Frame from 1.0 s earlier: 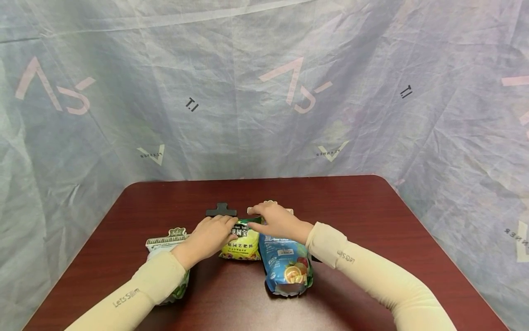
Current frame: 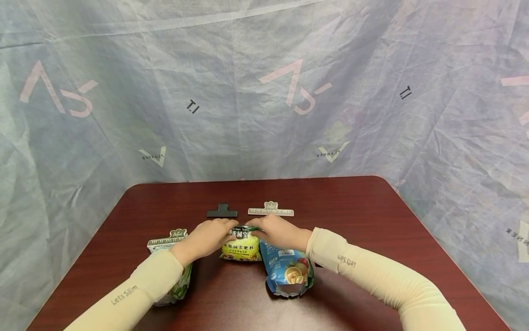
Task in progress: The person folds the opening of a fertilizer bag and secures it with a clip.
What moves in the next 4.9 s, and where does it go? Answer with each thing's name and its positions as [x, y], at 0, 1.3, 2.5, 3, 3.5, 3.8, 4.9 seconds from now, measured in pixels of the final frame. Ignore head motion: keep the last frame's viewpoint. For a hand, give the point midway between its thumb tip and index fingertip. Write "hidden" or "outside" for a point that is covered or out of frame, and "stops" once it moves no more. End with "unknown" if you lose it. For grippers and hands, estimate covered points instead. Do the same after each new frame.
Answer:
left hand: [237, 233] [232, 232] [229, 236] [229, 235] [227, 234] [228, 222] [225, 204]

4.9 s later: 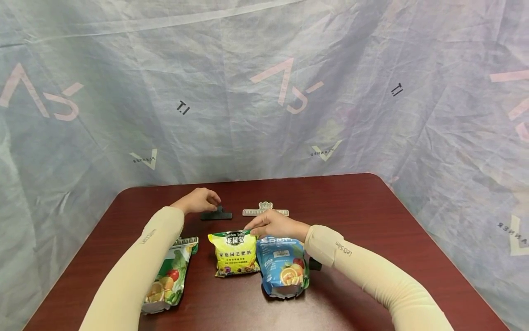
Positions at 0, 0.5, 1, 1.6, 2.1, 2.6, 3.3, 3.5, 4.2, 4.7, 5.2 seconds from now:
black bag clip: [217, 214] [218, 214] [220, 214] [220, 214] [220, 214] [221, 215] [220, 214] [220, 213] [218, 211] [224, 210] [229, 212]
left hand: [219, 206] [218, 207] [221, 211] [221, 214] [221, 214] [220, 215] [219, 212] [220, 210] [220, 207] [228, 206] [233, 209]

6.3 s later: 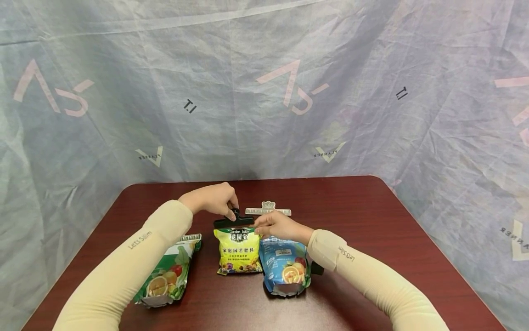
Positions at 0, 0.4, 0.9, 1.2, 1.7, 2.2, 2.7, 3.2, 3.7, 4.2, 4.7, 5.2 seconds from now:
black bag clip: [234, 221] [235, 221] [234, 225] [233, 227] [234, 224] [235, 225] [235, 227] [233, 228] [233, 229] [234, 230] stops
right hand: [254, 232] [255, 232] [251, 226] [251, 226] [251, 226] [251, 226] [251, 226] [252, 225] [252, 224] stops

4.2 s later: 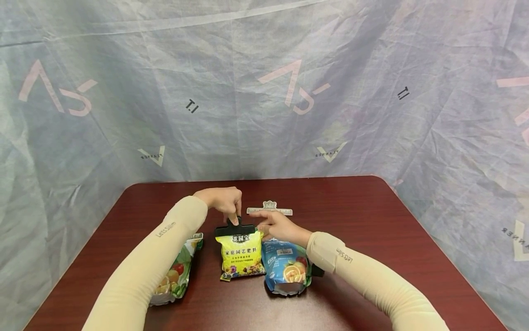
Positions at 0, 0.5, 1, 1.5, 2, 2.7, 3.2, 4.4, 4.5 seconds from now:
left hand: [239, 223] [241, 224] [243, 224] [243, 224] [242, 224] [242, 227] [243, 227] [229, 236] [229, 237]
right hand: [254, 222] [255, 220] [256, 221] [256, 225] [257, 223] [254, 225] [253, 233] stops

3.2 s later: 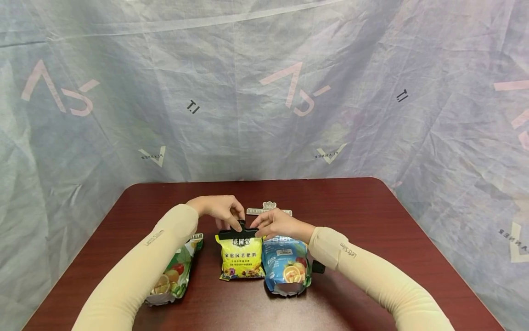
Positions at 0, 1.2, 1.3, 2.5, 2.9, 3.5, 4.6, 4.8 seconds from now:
yellow fertilizer bag: [241, 256] [242, 257] [242, 257] [230, 265] [227, 269] stops
black bag clip: [239, 233] [239, 233] [239, 233] [230, 238] [227, 241] stops
left hand: [243, 227] [229, 237] [229, 237] [221, 239] [218, 243] stops
right hand: [253, 233] [254, 234] [254, 233] [244, 239] [242, 242] [238, 242] stops

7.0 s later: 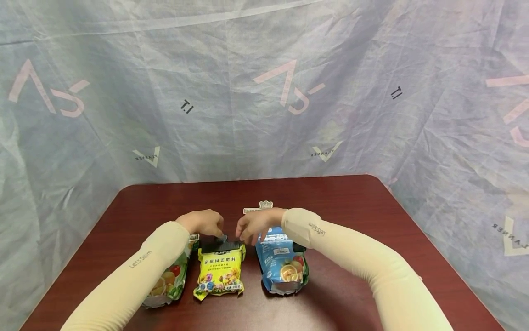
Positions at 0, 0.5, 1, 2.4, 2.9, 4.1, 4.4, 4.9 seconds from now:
left hand: [223, 236] [237, 229] [251, 230] [261, 224] stops
right hand: [239, 239] [250, 233] [262, 227] [296, 221] [296, 223] [296, 224] stops

